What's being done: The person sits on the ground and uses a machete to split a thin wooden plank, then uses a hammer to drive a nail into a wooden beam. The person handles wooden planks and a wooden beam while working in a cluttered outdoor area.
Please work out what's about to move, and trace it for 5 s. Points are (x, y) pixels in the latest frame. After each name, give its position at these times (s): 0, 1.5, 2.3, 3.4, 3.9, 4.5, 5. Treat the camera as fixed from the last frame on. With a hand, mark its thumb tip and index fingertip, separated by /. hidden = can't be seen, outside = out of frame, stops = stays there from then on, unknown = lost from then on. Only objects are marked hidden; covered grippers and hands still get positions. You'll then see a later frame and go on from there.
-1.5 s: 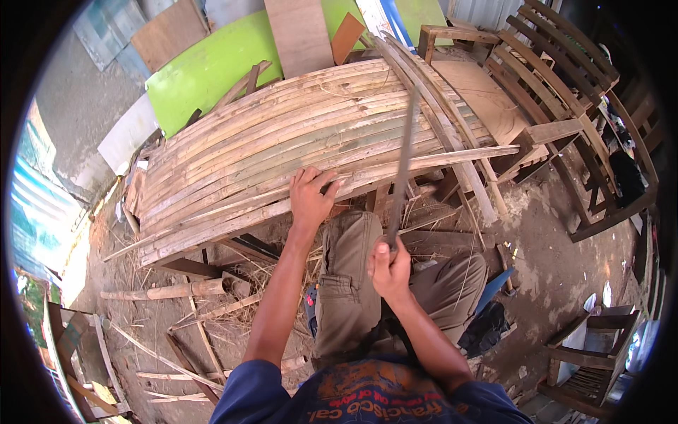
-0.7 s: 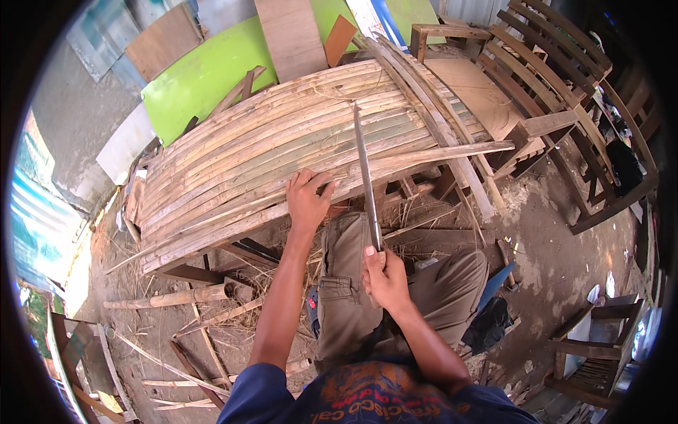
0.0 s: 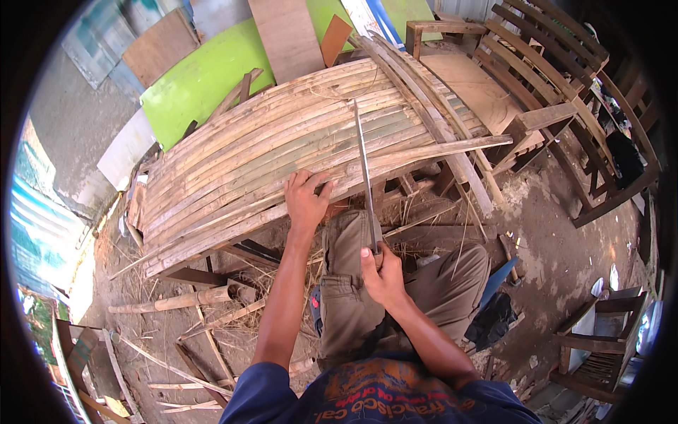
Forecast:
machete: (367, 185) (377, 192) (356, 212) (386, 207) (407, 205) (413, 215) (414, 213)
long bamboo strip: (228, 217) (228, 217) (228, 217) (228, 217) (228, 217) (216, 224) (231, 248)
left hand: (333, 183)/(327, 175) (330, 185)/(324, 177) (327, 183)/(322, 176) (325, 180)/(321, 180) (308, 178)/(309, 166) (175, 230)/(170, 253) (180, 235)/(162, 246)
right hand: (360, 252)/(366, 262) (376, 242)/(376, 268) (365, 255)/(370, 277) (382, 261)/(386, 270) (392, 259)/(395, 267) (402, 261)/(407, 265) (405, 263)/(410, 269)

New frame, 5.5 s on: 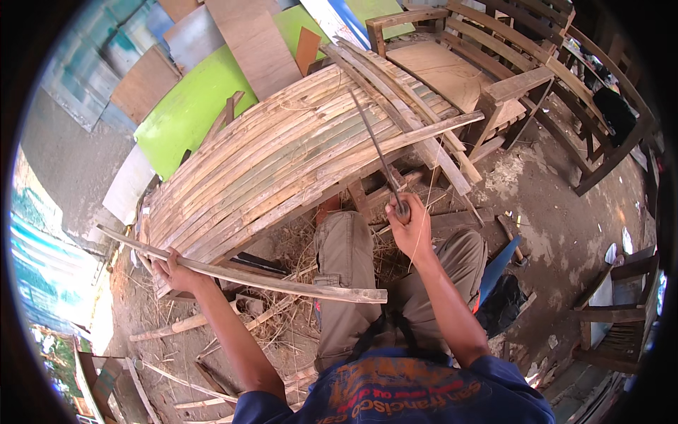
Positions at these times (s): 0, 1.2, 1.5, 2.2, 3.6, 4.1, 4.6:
machete: (379, 154) (503, 139) (420, 169) (217, 170) (305, 175) (279, 188) (270, 195)
long bamboo strip: (238, 276) (160, 194) (150, 145) (123, 172) (151, 184) (152, 173) (156, 179)
left hand: (173, 252)/(156, 259) (57, 182)/(72, 156) unknown
right hand: (389, 208)/(398, 198) (482, 203)/(494, 194) (415, 230)/(418, 227) (266, 229)/(281, 225) (316, 229)/(329, 227) (322, 231)/(334, 228) (327, 233)/(338, 230)

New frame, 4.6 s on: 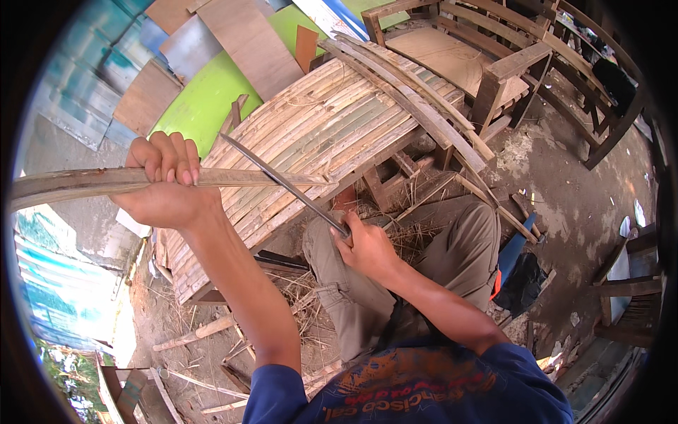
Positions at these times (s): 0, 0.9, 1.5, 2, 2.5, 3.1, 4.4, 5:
machete: (289, 188) (333, 179) (417, 190) (400, 181) (351, 207) (273, 334) (309, 306) (309, 306)
long bamboo strip: (175, 177) (177, 193) (208, 259) (263, 326) (237, 342) stops
dark wooden beam: (235, 379) (235, 379) (235, 379) (235, 379) (235, 379) (235, 379) outside outside
left hand: (95, 169)/(153, 174) (93, 206)/(145, 199) (158, 264)/(177, 258) (237, 330)/(245, 323) (228, 328)/(235, 333) (277, 417)/(283, 416) outside outside
right hand: (349, 221)/(360, 217) (364, 226)/(374, 220) (413, 235)/(414, 231) (392, 233)/(396, 218) (358, 260)/(361, 241) (299, 320)/(283, 309) (335, 255)/(322, 248) (302, 316)/(292, 305)

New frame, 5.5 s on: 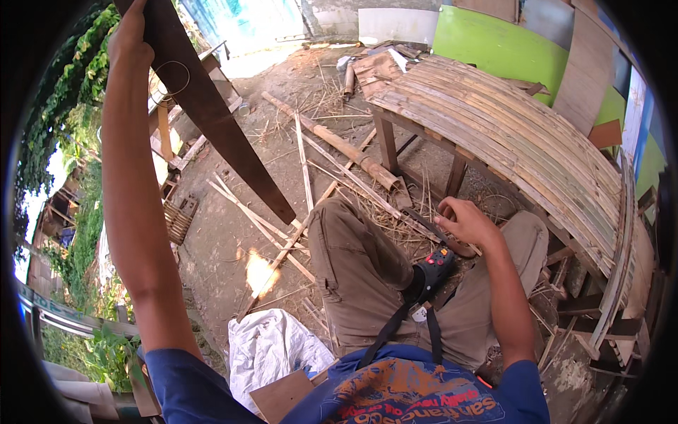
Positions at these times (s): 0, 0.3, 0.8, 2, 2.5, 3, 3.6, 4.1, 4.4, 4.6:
dark wooden beam: (196, 90) (339, 82) (473, 94) (490, 120) (491, 129) (481, 127) (441, 112) (386, 119) (337, 114) (328, 101)
left hand: outside outside outside (466, 105)/(482, 119) (464, 102)/(488, 132) (458, 103)/(478, 129) (422, 105)/(439, 121) (364, 114)/(391, 120) (336, 131)/(359, 136) (343, 131)/(363, 136)
right hand: (438, 220)/(444, 211) (447, 197)/(455, 183) (453, 173)/(474, 169) (495, 204)/(495, 204) (471, 207)/(477, 206) (465, 202)/(468, 202) (474, 208)/(467, 212) (438, 218)/(435, 228) (416, 213)/(409, 226) (419, 208)/(411, 218)

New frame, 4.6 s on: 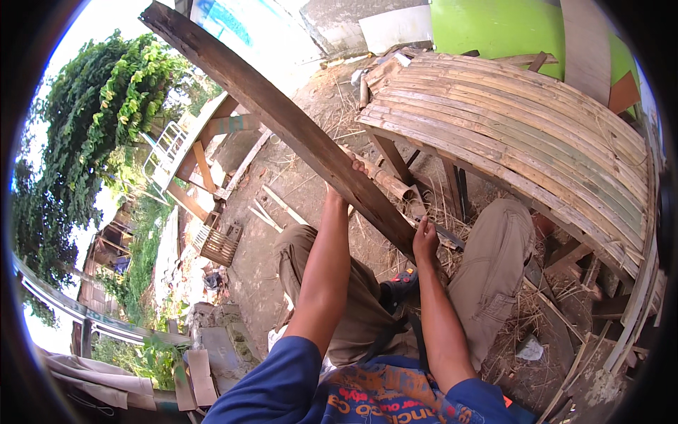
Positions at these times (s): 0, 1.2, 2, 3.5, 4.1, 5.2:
machete: (447, 234) (443, 230) (420, 228) (300, 162) (337, 180) (379, 211)
dark wooden beam: (302, 136) (315, 160) (300, 175) (307, 159) (307, 164) (305, 183)
left hand: (334, 155)/(353, 155) (328, 175)/(332, 176) (298, 197)/(312, 182) (300, 181)/(326, 168) (296, 183)/(315, 167) (281, 191)/(305, 174)
right hand: (427, 215)/(424, 225) (467, 253)/(479, 247) (449, 250)/(453, 246) (359, 224)/(368, 212) (381, 242)/(389, 232) (404, 268)/(412, 260)

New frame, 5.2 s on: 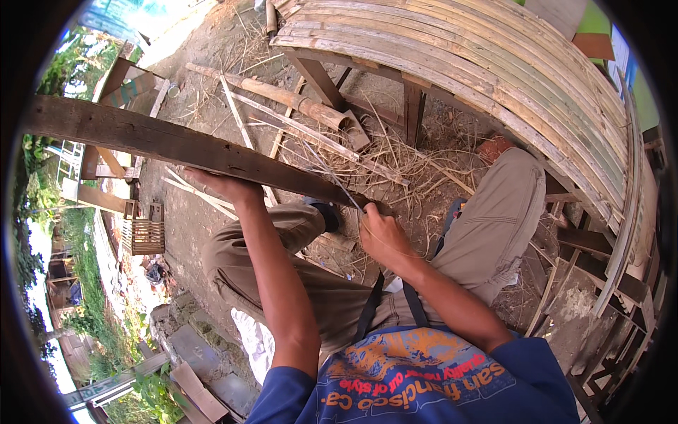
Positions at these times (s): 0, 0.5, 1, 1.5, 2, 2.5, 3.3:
machete: (339, 184) (341, 156) (322, 171) (271, 178) (290, 152) (303, 163) (344, 175)
dark wooden beam: (212, 154) (198, 177) (197, 185) (200, 155) (207, 138) (199, 137) (195, 179)
left hand: (183, 178)/(208, 141) (199, 171)/(225, 160) (222, 165)/(233, 169) (186, 175)/(213, 145) (190, 169)/(207, 132) (189, 166)/(210, 130) (201, 172)/(221, 161)
right hand: (366, 227)/(372, 215) (360, 208)/(370, 204) (357, 220)/(366, 207) (323, 234)/(327, 213) (329, 216)/(328, 189) (346, 221)/(347, 199) (377, 236)/(374, 195)

